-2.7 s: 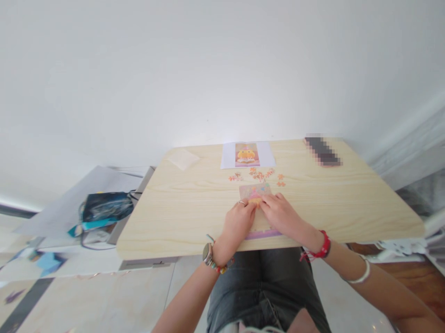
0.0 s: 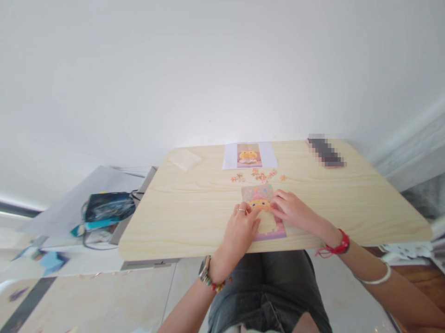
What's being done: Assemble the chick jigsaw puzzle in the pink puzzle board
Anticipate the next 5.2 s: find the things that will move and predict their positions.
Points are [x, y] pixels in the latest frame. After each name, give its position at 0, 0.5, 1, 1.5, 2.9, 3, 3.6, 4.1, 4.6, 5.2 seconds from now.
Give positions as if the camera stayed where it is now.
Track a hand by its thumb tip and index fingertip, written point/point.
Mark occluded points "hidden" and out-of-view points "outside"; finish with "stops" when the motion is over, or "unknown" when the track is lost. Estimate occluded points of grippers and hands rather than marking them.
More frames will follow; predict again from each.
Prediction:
orange jigsaw piece: [268, 208] [271, 208] [270, 208] [253, 215] [259, 217] [260, 218] [260, 218] [259, 217] [259, 217] [282, 188]
left hand: [257, 221]/[261, 213] [247, 214]/[249, 211] [247, 216]/[249, 212] [247, 216]/[249, 212] [247, 215]/[250, 206] [247, 215]/[250, 205] [245, 214]/[248, 205] [247, 219]/[248, 205] [247, 216]/[248, 205] [243, 209]/[244, 199]
right hand: [271, 210]/[274, 212] [275, 210]/[274, 211] [272, 213]/[273, 214] [255, 216]/[260, 216] [265, 221]/[263, 221] [268, 215]/[263, 210] [273, 208]/[267, 199] [262, 220]/[265, 224] [263, 219]/[265, 218] [286, 189]/[288, 190]

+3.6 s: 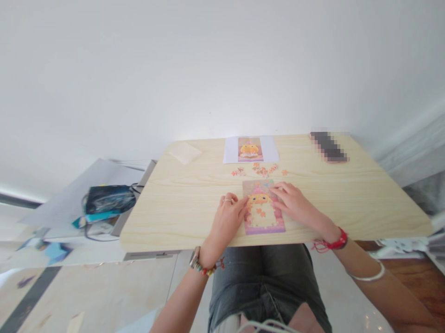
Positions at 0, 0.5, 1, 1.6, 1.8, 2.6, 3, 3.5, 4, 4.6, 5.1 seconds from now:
orange jigsaw piece: [261, 213] [259, 211] [259, 211] [283, 182] stops
orange jigsaw piece: [284, 172] [284, 172] [284, 172] [284, 172] [284, 172] [262, 193] [252, 200] [258, 210] [253, 204] stops
left hand: [245, 208]/[248, 199] [248, 213]/[249, 199] [247, 210]/[249, 200] [243, 203]/[245, 193] [242, 203]/[243, 193] [249, 206]/[252, 205] [246, 206]/[249, 205] [242, 206]/[246, 203] [244, 207]/[250, 201] [249, 210]/[254, 209] [249, 210]/[253, 210]
right hand: [273, 202]/[268, 193] [263, 214]/[266, 218] [263, 213]/[266, 212] [287, 184]/[288, 185] [289, 175]/[284, 172] [267, 204]/[266, 201] [260, 209]/[258, 205] [259, 212]/[264, 212] [258, 205]/[259, 205] [257, 205]/[259, 209] [258, 209]/[259, 213]

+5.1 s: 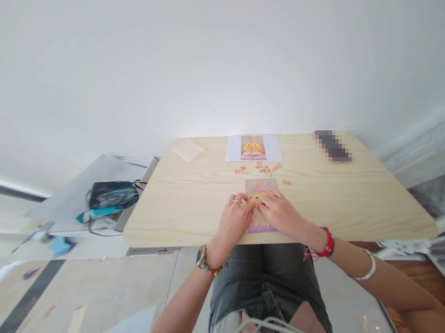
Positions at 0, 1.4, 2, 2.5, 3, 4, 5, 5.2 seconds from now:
orange jigsaw piece: [286, 182] [262, 203] stops
orange and pink jigsaw piece: [259, 164] [259, 164] [259, 164] [259, 164] [259, 164] [257, 166] [262, 191] [262, 191]
left hand: [251, 209]/[255, 209] [253, 211]/[259, 206] [256, 212]/[259, 211] [249, 203]/[252, 201] [242, 202]/[246, 201] [240, 200]/[243, 197] [245, 201]/[247, 199] [245, 202]/[247, 200]
right hand: [260, 208]/[261, 212] [266, 205]/[269, 206] [267, 207]/[269, 212] [282, 175]/[277, 177] [258, 165]/[264, 169] [256, 170]/[260, 169] [263, 194]/[266, 193] [264, 193]/[267, 193]

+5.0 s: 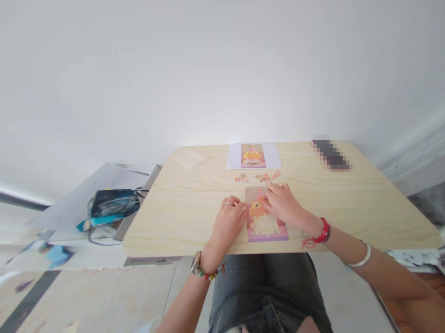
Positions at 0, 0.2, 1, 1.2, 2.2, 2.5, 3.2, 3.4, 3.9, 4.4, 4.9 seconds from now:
orange and pink jigsaw piece: [262, 198] [263, 198] [271, 210] stops
left hand: [246, 209]/[247, 206] [246, 210]/[247, 208] [260, 218]/[263, 217] [263, 217]/[265, 216] [261, 215]/[265, 214] [245, 209]/[247, 209] [239, 210]/[240, 212] stops
right hand: [264, 201]/[267, 201] [265, 200]/[267, 201] [274, 211]/[276, 211] [273, 211]/[276, 211] [278, 205]/[276, 208] [280, 178]/[273, 176] [266, 177]/[270, 181] [270, 177]/[269, 177] [266, 175]/[264, 176] unknown

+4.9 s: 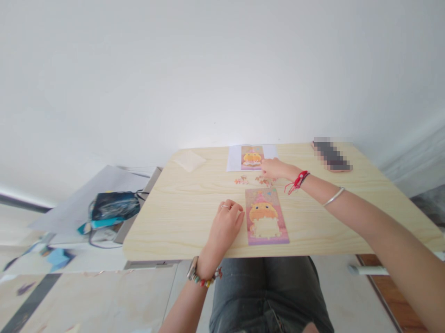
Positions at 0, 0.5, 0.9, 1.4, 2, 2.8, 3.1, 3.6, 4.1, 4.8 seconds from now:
orange and pink jigsaw piece: [268, 177] [268, 177] [262, 175] [257, 191] [257, 190] [260, 199] [265, 202] [272, 214] [272, 216] [273, 217]
left hand: [240, 212]/[243, 214] [242, 212]/[244, 213] [245, 209]/[246, 205] [253, 196]/[252, 194] [253, 195]/[253, 196] [258, 202]/[258, 206] [260, 207]/[262, 199] [267, 217]/[269, 214] [268, 220]/[269, 216] [269, 220]/[270, 219]
right hand: [265, 176]/[266, 176] [270, 177]/[271, 176] [260, 179]/[266, 182] [254, 185]/[257, 192] [260, 188]/[263, 193] [268, 203]/[266, 199] [270, 205]/[268, 201] [276, 217]/[273, 216] [276, 221]/[275, 223] [277, 222]/[275, 223]

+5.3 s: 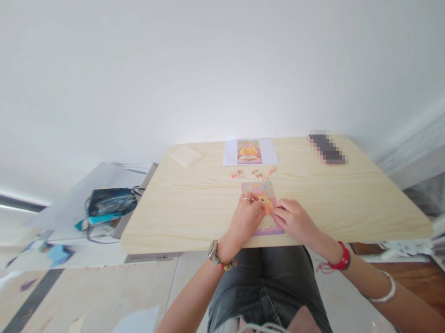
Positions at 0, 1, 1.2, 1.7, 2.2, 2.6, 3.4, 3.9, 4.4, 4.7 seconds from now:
orange and pink jigsaw piece: [271, 171] [271, 171] [269, 171] [255, 191] [255, 199] [252, 208] [253, 213] stops
left hand: [263, 211]/[265, 211] [234, 204]/[236, 200] [235, 204]/[237, 200] [253, 197]/[255, 198] [250, 201]/[251, 207] [249, 212]/[251, 212] [248, 216]/[251, 215] [248, 219]/[252, 221] [244, 212]/[248, 211] [239, 196]/[243, 194]
right hand: [273, 214]/[272, 218] [273, 175]/[269, 175] [269, 175]/[269, 176] [258, 195]/[258, 192] [263, 200]/[262, 199] [260, 211]/[261, 212] [258, 216]/[259, 216] [260, 217]/[259, 220] [279, 197]/[275, 199] [286, 175]/[283, 175]

